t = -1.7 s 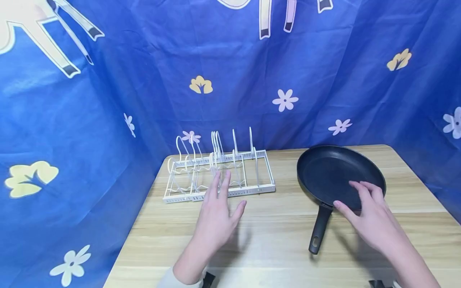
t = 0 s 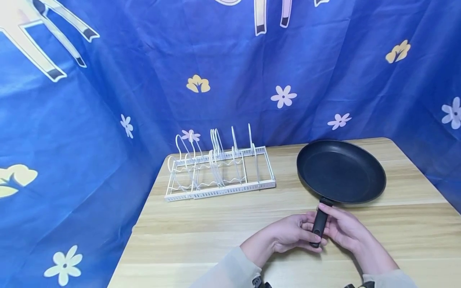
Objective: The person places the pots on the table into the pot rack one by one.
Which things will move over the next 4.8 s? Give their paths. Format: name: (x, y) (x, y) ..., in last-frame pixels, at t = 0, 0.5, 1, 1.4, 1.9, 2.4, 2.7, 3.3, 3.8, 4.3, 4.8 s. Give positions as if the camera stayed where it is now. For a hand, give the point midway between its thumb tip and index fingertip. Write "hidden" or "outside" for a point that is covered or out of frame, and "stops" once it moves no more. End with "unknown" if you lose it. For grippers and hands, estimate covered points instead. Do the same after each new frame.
black frying pan: (341, 174) (340, 175) (341, 174) (340, 172) (340, 162) (336, 156) (330, 154) (322, 151) (320, 146) (306, 136) (301, 126)
left hand: (313, 233) (313, 236) (316, 235) (315, 234) (312, 234) (307, 235) (301, 237) (291, 242) (284, 244) (278, 243) (272, 237)
right hand: (308, 208) (306, 209) (311, 204) (311, 203) (311, 197) (306, 197) (301, 198) (290, 199) (284, 200) (275, 197) (268, 190)

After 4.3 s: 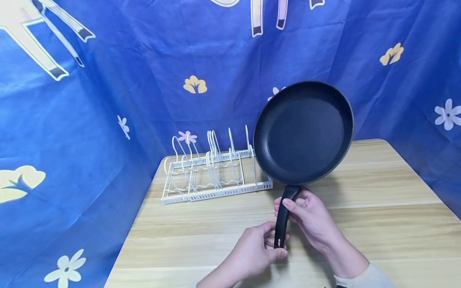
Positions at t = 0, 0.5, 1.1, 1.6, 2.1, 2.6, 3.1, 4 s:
black frying pan: (303, 136) (297, 126) (281, 113) (256, 113) (241, 122) (238, 139) (241, 146) (243, 148)
left hand: (276, 244) (270, 238) (259, 230) (251, 229) (242, 231) (238, 236) (238, 236) (232, 242)
right hand: (272, 197) (266, 190) (251, 188) (237, 186) (225, 188) (223, 193) (226, 196) (227, 200)

